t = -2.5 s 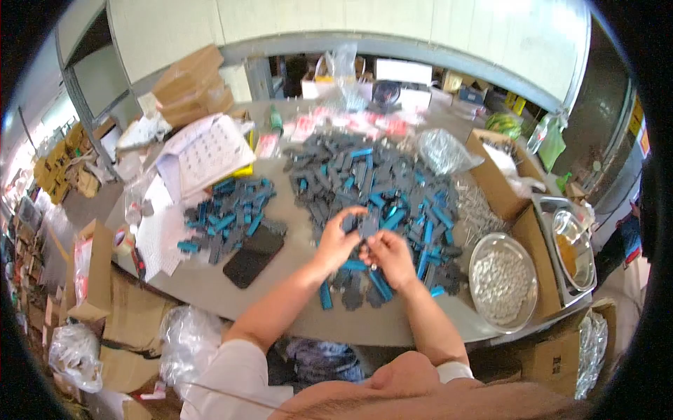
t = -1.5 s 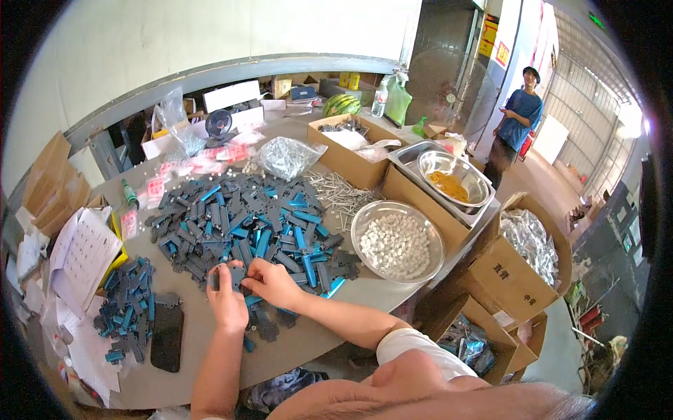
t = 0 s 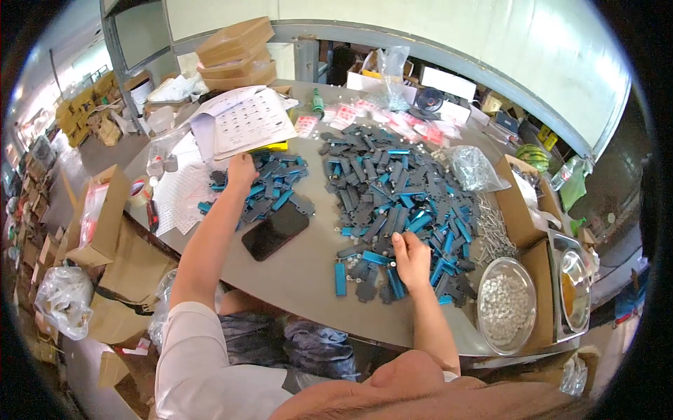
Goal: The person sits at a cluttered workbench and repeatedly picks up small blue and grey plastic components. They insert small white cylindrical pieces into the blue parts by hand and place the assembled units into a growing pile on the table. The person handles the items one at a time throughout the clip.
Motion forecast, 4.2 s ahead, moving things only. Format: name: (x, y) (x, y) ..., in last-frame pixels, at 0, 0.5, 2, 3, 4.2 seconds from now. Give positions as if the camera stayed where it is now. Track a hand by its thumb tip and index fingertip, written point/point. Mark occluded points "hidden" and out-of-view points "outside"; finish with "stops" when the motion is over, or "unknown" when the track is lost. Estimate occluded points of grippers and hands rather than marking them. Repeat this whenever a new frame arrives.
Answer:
grey and blue plastic part: hidden (406, 236) (390, 225) (385, 227) hidden
left hand: (251, 154)/(252, 154) (395, 217)/(399, 202) (379, 212)/(392, 212) (377, 218)/(388, 208) (344, 144)/(333, 139)
right hand: (395, 236)/(400, 245) (395, 241)/(398, 233) (394, 241)/(399, 222) (390, 245)/(394, 252) (380, 252)/(388, 254)

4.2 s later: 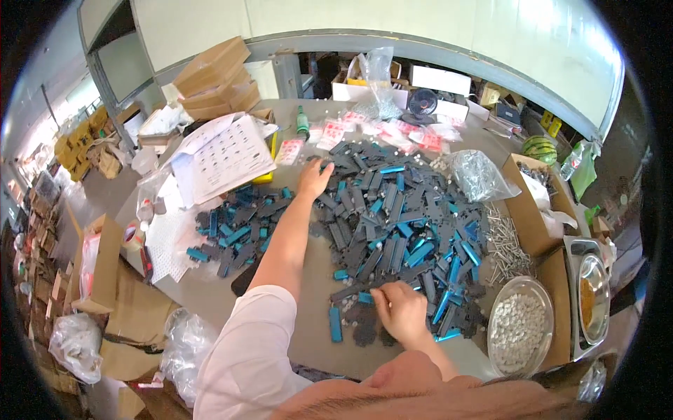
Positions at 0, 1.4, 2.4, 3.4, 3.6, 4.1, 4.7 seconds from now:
left hand: (335, 167)/(324, 161) (380, 157)/(374, 146) (353, 185)/(353, 182) (321, 232)/(319, 220) (324, 227)/(322, 215) (341, 270)/(340, 256) (382, 267)/(386, 251)
right hand: (375, 295)/(385, 296) (370, 314)/(382, 315) (370, 299)/(380, 302) (375, 291)/(386, 296) (376, 290)/(386, 295) (384, 283)/(383, 283) (387, 285)/(387, 269)

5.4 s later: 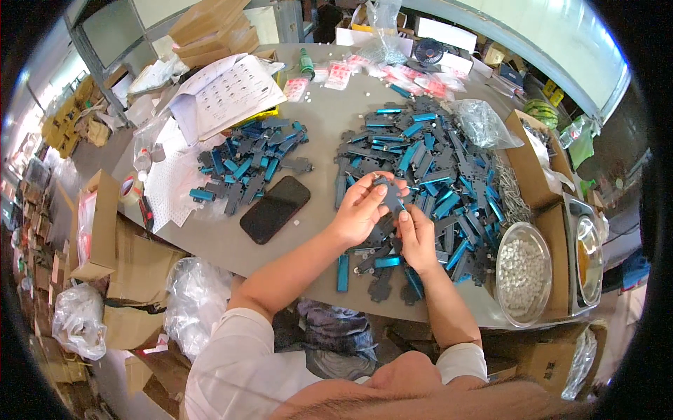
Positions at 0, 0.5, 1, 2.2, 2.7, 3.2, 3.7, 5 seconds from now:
grey and blue plastic part: (391, 196) (323, 154) (291, 168) (291, 168) (291, 168) hidden hidden hidden
grey and blue plastic part: hidden hidden hidden (405, 207) (398, 205) (330, 177) (273, 156) (273, 156)
left hand: (381, 186)/(390, 177) (328, 152)/(337, 154) (343, 196)/(336, 173) (390, 207)/(396, 198) (385, 201)/(392, 196) (297, 150)/(289, 136) (370, 196)/(372, 176) (383, 189)/(388, 178)
right hand: (399, 213)/(400, 218) (396, 223)/(394, 216) (388, 233)/(378, 220) (404, 211)/(424, 197) (415, 208)/(418, 221) (376, 234)/(369, 222) (401, 216)/(408, 207) (395, 214)/(402, 223)

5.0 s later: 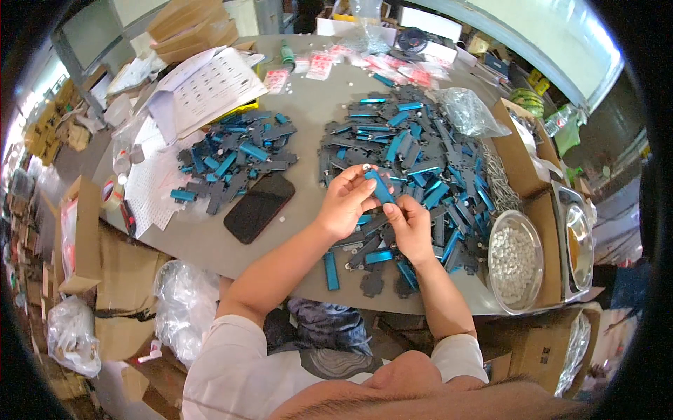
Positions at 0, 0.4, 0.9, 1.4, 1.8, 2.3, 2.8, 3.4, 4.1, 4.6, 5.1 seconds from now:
grey and blue plastic part: (380, 189) (269, 131) hidden hidden hidden hidden hidden hidden hidden hidden hidden
grey and blue plastic part: hidden hidden hidden hidden (366, 180) (373, 180) (375, 186) (322, 174) (272, 164) stops
grey and blue plastic part: hidden hidden hidden hidden hidden hidden hidden hidden (399, 180) (384, 191) (383, 194)
left hand: (372, 181)/(376, 170) (275, 141)/(271, 126) (380, 199)/(375, 183) (363, 201)/(364, 183) (371, 193)/(370, 171) (374, 187)/(375, 166) (372, 185)/(377, 173) (317, 150)/(300, 132) (359, 185)/(368, 183) (377, 192)/(379, 176) (379, 190)/(379, 181)
right hand: (384, 206)/(392, 215) (401, 202)/(402, 193) (395, 198)/(396, 187) (442, 183)/(440, 184) (405, 196)/(411, 192) (383, 207)/(385, 197) (389, 203)/(391, 208) (376, 225)/(368, 219) (409, 192)/(407, 183) (389, 204)/(397, 198) (386, 204)/(394, 201)

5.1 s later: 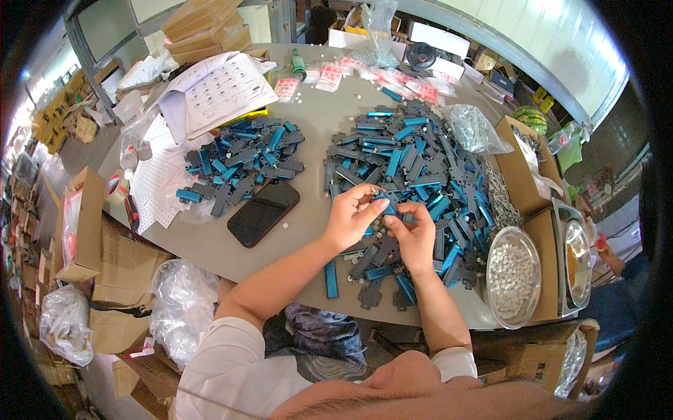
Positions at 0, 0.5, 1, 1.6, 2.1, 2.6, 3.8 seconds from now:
grey and blue plastic part: (387, 206) (362, 181) hidden hidden hidden hidden hidden
left hand: (383, 201)/(383, 193) (349, 171)/(349, 173) (329, 171)/(329, 155) (333, 202)/(348, 191) (363, 188)/(357, 184) (373, 200)/(381, 202) (380, 207)/(389, 197)
right hand: (389, 216)/(397, 213) (393, 214)/(399, 216) (370, 230)/(362, 219) (381, 234)/(377, 229) (387, 218)/(383, 205) (402, 212)/(406, 202) (400, 208)/(405, 213)

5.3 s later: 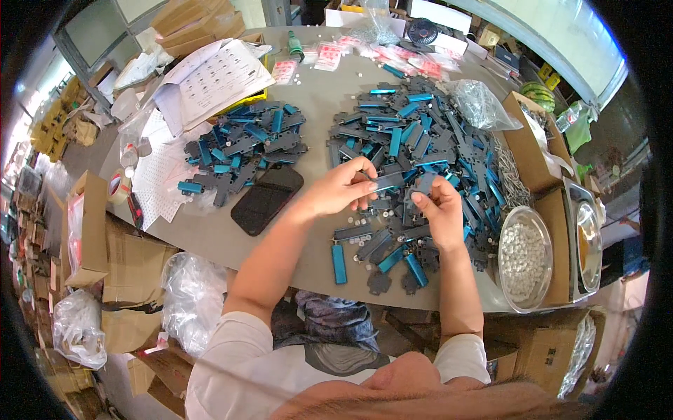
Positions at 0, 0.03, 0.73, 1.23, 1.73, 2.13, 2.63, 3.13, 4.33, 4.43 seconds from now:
grey and blue plastic part: (421, 190) (421, 189) (404, 204) (399, 199) (399, 190) (401, 195) (269, 130) hidden hidden hidden
grey and blue plastic part: hidden hidden hidden hidden (383, 251) (383, 251) (371, 249) (376, 237) (402, 184) (404, 185)
left hand: (373, 191)/(370, 187) (376, 188)/(374, 184) (386, 187)/(393, 182) (393, 201)/(399, 190) (386, 189)/(386, 182) (382, 187)/(384, 183) (280, 131)/(272, 121) (348, 198)/(360, 182) (381, 178)/(386, 161) (387, 184)/(392, 166)
right hand: (412, 197)/(419, 186) (415, 195)/(421, 184) (410, 199)/(414, 187) (407, 200)/(411, 187) (417, 185)/(419, 197) (422, 186)/(419, 207) (383, 249)/(375, 240) (390, 240)/(379, 231) (405, 191)/(400, 188) (405, 191)/(402, 189)

